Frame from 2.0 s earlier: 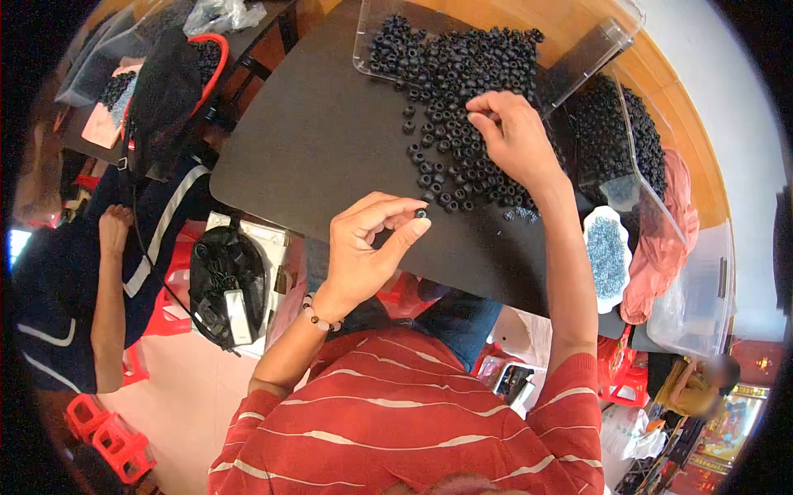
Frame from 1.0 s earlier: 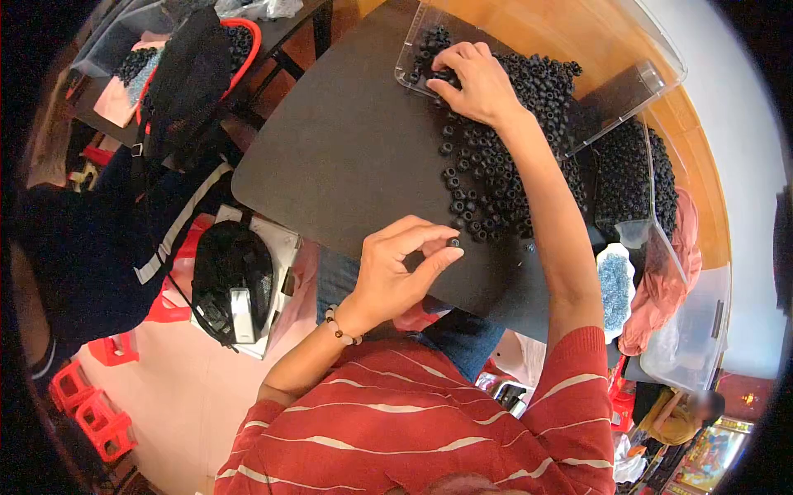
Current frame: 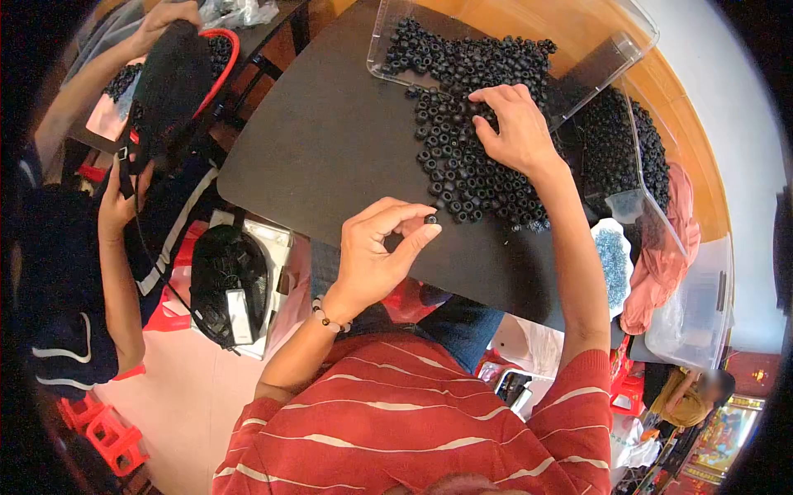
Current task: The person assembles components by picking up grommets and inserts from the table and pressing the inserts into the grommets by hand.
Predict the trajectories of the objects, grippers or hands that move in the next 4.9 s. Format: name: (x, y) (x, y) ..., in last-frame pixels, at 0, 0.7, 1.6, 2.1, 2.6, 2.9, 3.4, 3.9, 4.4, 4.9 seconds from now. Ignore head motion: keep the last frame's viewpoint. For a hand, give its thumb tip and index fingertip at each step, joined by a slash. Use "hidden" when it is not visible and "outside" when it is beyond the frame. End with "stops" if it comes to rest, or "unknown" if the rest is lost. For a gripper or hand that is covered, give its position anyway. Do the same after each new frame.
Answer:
black round grommet: (430, 220) (431, 220) (431, 222) (439, 225) (483, 288) (488, 298) (486, 311) (487, 306) (485, 309) (492, 316)
small black insert: hidden hidden hidden (497, 160) (505, 288) (503, 301) (494, 310) (495, 306) (493, 307) (498, 314)
left hand: (431, 232)/(431, 212) (431, 232)/(431, 211) (431, 232)/(431, 213) (440, 241)/(440, 217) (479, 300)/(484, 277) (484, 310)/(490, 290) (481, 313)/(491, 300) (480, 309)/(489, 294) (474, 308)/(491, 298) (477, 314)/(500, 307)
right hand: (480, 118)/(478, 98) (439, 101)/(439, 94) (449, 110)/(450, 108) (506, 159)/(498, 152) (516, 288)/(510, 282) (513, 300)/(507, 299) (503, 308)/(500, 310) (506, 303)/(501, 307) (502, 303)/(500, 309) (504, 308)/(505, 315)

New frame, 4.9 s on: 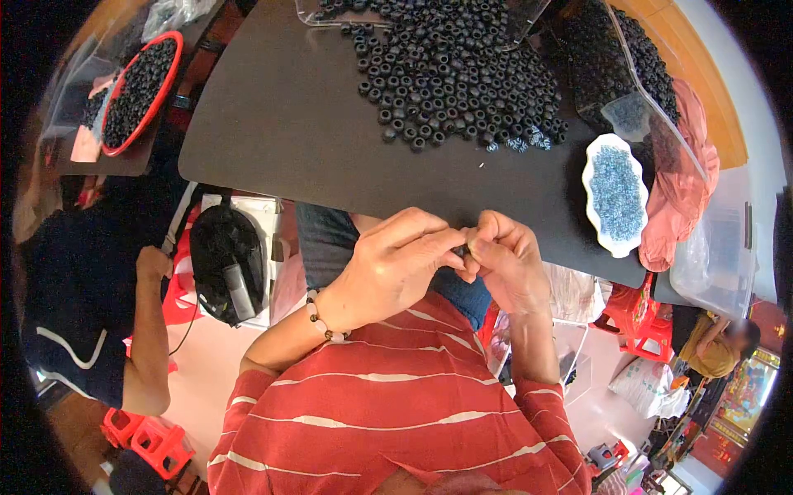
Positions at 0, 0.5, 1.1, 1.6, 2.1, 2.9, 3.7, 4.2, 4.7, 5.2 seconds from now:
black round grommet: (460, 250) (469, 242) (465, 239) (461, 241) (471, 258) (474, 230) (469, 251) (526, 177) hidden hidden
small black insert: (467, 247) (478, 242) (477, 236) (470, 239) (477, 257) (480, 228) hidden hidden hidden hidden
left hand: (442, 249)/(465, 237) (464, 247)/(468, 230) (452, 244)/(467, 224) (446, 239)/(461, 228) (445, 257)/(472, 241) (463, 240)/(475, 218) (453, 254)/(471, 238) (460, 221)/(466, 201) (441, 195)/(449, 186) (440, 189)/(446, 177)
right hand: (474, 239)/(479, 248) (477, 244)/(482, 232) (494, 225)/(477, 237) (482, 228)/(473, 243) (496, 243)/(468, 257) (510, 216)/(464, 223) (481, 239)/(472, 258) (552, 172)/(542, 166) (553, 100)/(553, 89) (461, 136)/(458, 115)

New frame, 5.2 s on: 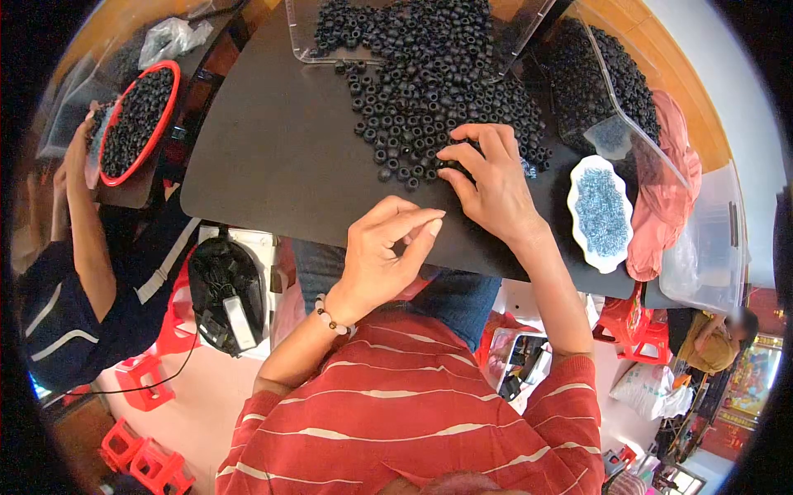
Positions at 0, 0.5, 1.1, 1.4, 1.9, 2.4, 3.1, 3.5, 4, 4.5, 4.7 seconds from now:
black round grommet: (442, 165) (447, 191) (453, 227) hidden hidden hidden hidden hidden hidden hidden hidden
left hand: (435, 227)/(440, 214) (449, 241)/(454, 218) (454, 229)/(459, 217) (470, 193)/(474, 182) (476, 196)/(480, 183) (478, 196)/(477, 186) (479, 194)/(478, 188) (477, 188)/(472, 186) (472, 193)/(474, 178) (471, 190)/(471, 186) (467, 179)/(466, 182)
right hand: (452, 174)/(449, 155) (461, 242)/(460, 222) (494, 188)/(496, 179) (498, 182)/(499, 178) (494, 194)/(498, 189) (494, 194)/(486, 195) (497, 192)/(495, 190) (490, 187)/(487, 189) (494, 181)/(484, 194) (491, 195)/(495, 192) (497, 192)/(503, 190)

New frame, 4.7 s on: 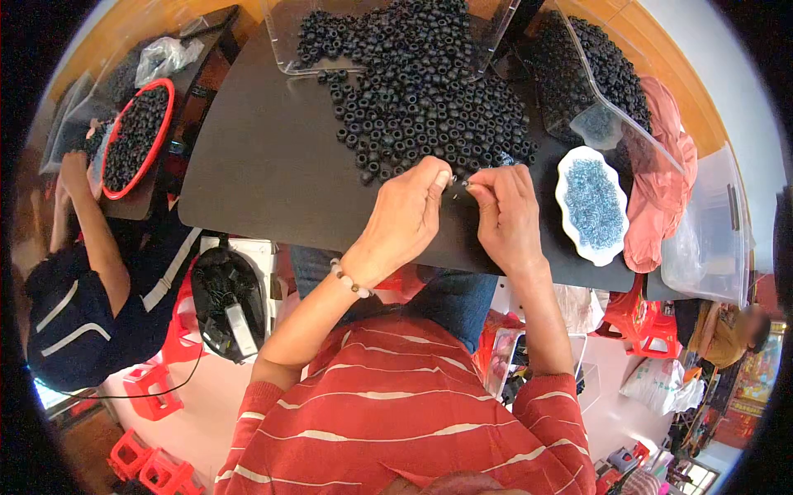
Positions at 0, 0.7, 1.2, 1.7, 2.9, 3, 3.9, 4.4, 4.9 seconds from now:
black round grommet: hidden hidden (453, 234) (448, 253) (430, 245) (434, 244) (447, 246) stops
small bluish metal spring: (466, 184) (461, 186) (479, 217) (450, 248) hidden hidden hidden hidden hidden
left hand: (443, 176)/(444, 179) (454, 188)/(452, 183) (448, 240)/(449, 221) (438, 251)/(443, 235) (429, 255)/(431, 239) (433, 253)/(434, 237) (445, 251)/(450, 239) stops
right hand: (477, 188)/(482, 185) (468, 192)/(472, 183) (484, 219)/(483, 208) (463, 258)/(456, 243) (580, 189)/(580, 183) (593, 190)/(593, 183) (541, 142)/(538, 136) (537, 142)/(537, 136) (540, 132)/(538, 132)

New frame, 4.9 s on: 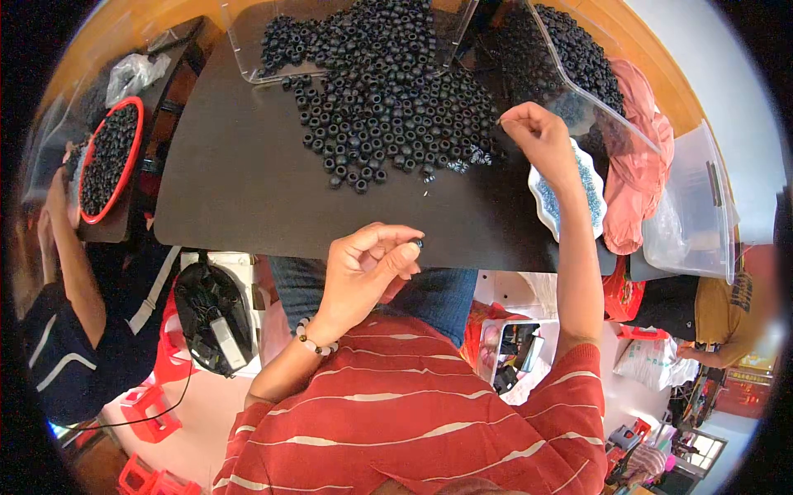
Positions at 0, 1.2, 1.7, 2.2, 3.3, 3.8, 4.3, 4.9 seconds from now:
black round grommet: (415, 244) (427, 205) (417, 213) (417, 215) (421, 229) (406, 234) (381, 238) (383, 249)
small black insert: (499, 123) (431, 198) (421, 211) (418, 210) (455, 199) (482, 142) hidden hidden
left hand: (413, 249)/(418, 238) (419, 212)/(431, 199) (415, 221)/(427, 209) (412, 220)/(420, 216) (415, 222)/(426, 221) (400, 237)/(409, 224) (379, 246)/(387, 227) (380, 256)/(386, 238)
right hand: (508, 122)/(507, 122) (438, 203)/(437, 190) (432, 222)/(423, 201) (430, 218)/(423, 200) (468, 208)/(456, 195) (483, 152)/(489, 137) (452, 147)/(450, 132) (474, 201)/(473, 193)

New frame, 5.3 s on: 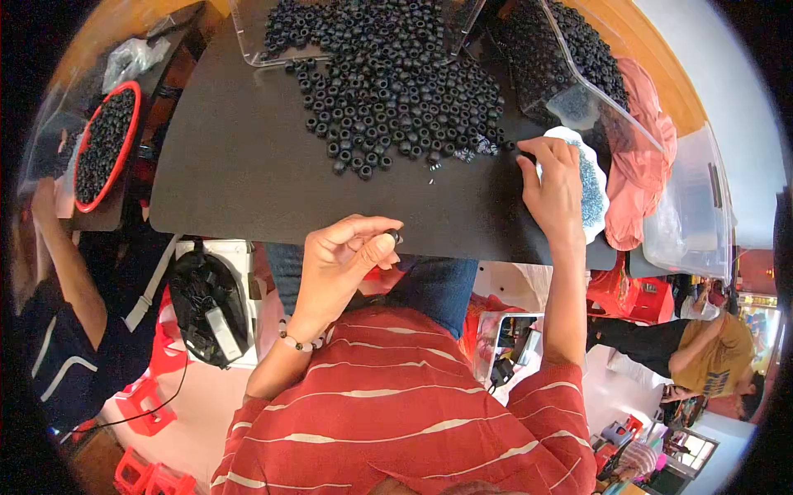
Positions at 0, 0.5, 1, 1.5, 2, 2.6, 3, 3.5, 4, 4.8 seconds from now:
black round grommet: (393, 236) (394, 235) (394, 238) (395, 238) (396, 238) (395, 235) (405, 243) (410, 249) (416, 255) (418, 253)
small black insert: hidden hidden hidden hidden (500, 110) (496, 126) (451, 224) (436, 248) (432, 249) (430, 253)
left hand: (389, 241)/(397, 227) (391, 239)/(400, 226) (391, 240)/(399, 229) (391, 241)/(400, 229) (393, 242)/(402, 227) (390, 241)/(398, 221) (400, 251)/(407, 231) (408, 260)/(414, 235) (417, 264)/(420, 243) (415, 265)/(418, 242)
right hand: (528, 159)/(527, 145) (515, 151)/(514, 141) (504, 118)/(502, 113) (499, 119)/(504, 115) (503, 115)/(509, 111) (501, 128)/(496, 121) (456, 228)/(452, 215) (440, 258)/(440, 238) (438, 253)/(438, 247) (437, 258)/(437, 248)

